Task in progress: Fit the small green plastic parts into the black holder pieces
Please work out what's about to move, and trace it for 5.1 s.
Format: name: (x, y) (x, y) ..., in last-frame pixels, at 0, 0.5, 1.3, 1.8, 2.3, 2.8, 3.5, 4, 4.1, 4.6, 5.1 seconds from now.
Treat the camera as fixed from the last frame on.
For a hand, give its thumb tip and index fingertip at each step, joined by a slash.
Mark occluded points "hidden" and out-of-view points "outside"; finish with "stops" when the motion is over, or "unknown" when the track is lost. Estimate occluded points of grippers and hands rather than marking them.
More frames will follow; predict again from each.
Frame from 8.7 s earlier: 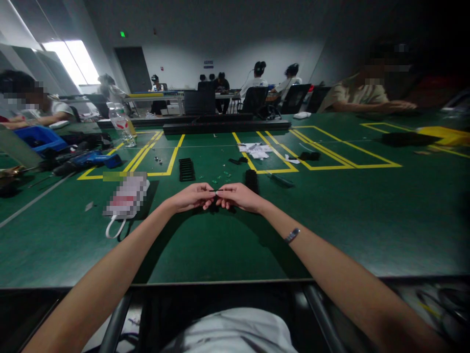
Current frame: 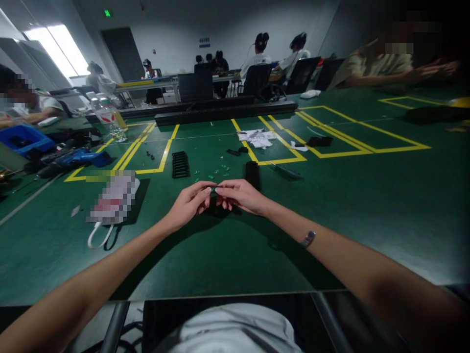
left hand: (212, 189)/(217, 187) (212, 196)/(218, 186) stops
right hand: (217, 191)/(216, 195) (215, 194)/(217, 199) (215, 197)/(216, 200) (214, 199)/(217, 203) stops

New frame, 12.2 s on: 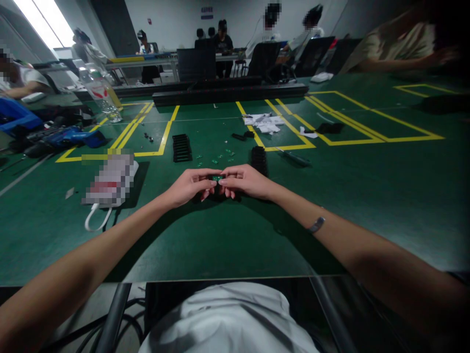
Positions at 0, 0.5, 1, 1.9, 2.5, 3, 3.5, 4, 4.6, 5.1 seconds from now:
black holder piece with green inserts: (217, 179) (216, 176) (216, 175) (216, 171) (216, 172) (216, 172) (216, 172) (217, 172) (220, 170) (221, 172)
left hand: (216, 184)/(222, 173) (216, 182)/(222, 170) (216, 180)/(223, 170) (214, 173)/(221, 165) (215, 175)/(221, 166) (215, 176)/(221, 166) (216, 175)/(222, 167) (214, 173)/(220, 168) (221, 179)/(223, 179) (223, 181)/(224, 168)
right hand: (220, 183)/(219, 184) (218, 180)/(218, 182) (219, 175)/(218, 178) (219, 173)/(215, 173) (220, 175)/(215, 174) (220, 176)/(215, 175) (220, 174)/(217, 176) (220, 176)/(217, 177) (223, 164)/(223, 174) (221, 167)/(227, 178)

